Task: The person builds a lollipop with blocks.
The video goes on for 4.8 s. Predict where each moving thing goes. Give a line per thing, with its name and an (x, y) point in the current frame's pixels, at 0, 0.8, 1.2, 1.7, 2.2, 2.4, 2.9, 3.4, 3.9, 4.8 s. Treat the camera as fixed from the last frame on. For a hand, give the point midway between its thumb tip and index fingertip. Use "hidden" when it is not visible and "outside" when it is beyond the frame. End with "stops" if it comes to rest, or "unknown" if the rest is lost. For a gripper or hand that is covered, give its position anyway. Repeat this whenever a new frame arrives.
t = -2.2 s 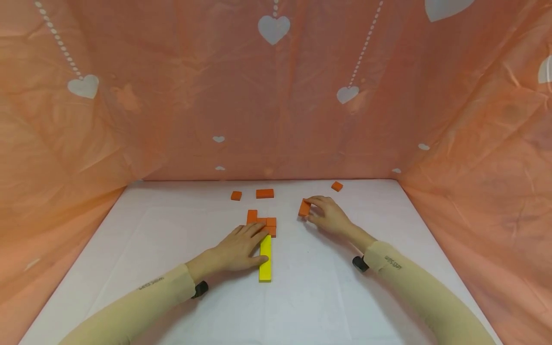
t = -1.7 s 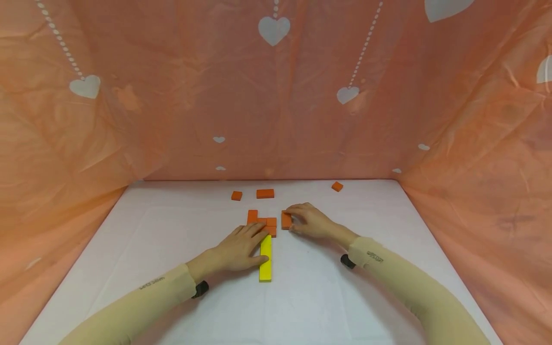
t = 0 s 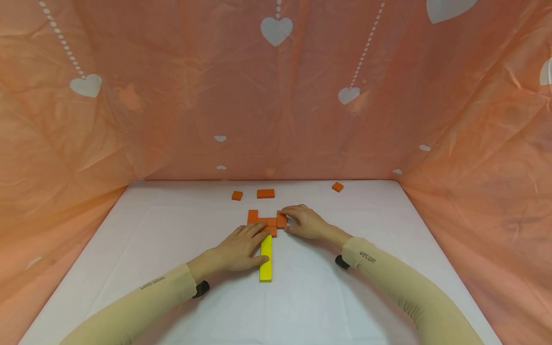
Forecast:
small orange square block: (338, 187) (338, 187) (338, 187) (337, 186) (321, 188) (301, 189) (270, 202) (264, 211) stops

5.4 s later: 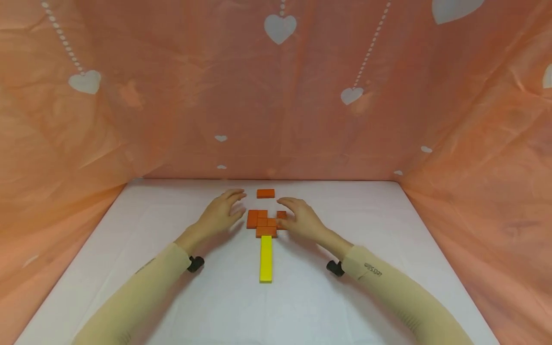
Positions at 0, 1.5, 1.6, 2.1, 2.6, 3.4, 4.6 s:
small orange square block: hidden (244, 195) (249, 196) (270, 207) (272, 212) stops
left hand: (243, 203) (241, 197) (245, 198) (265, 209) (269, 213) (269, 214) (248, 215)
right hand: (273, 212) (268, 246) unknown

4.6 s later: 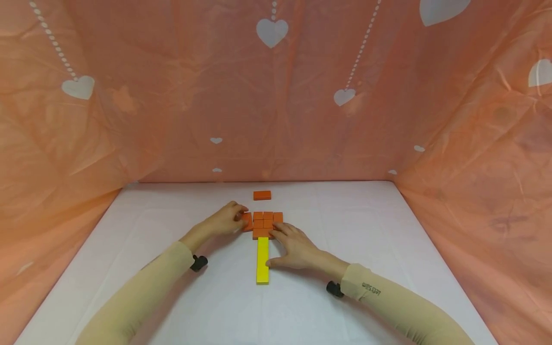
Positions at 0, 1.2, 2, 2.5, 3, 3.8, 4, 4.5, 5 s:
orange rectangular block: (262, 196) (262, 196) (262, 196) (263, 195) (262, 196) (264, 206) stops
left hand: (245, 217) (248, 218) (251, 201) (256, 194) (256, 197) (258, 205) stops

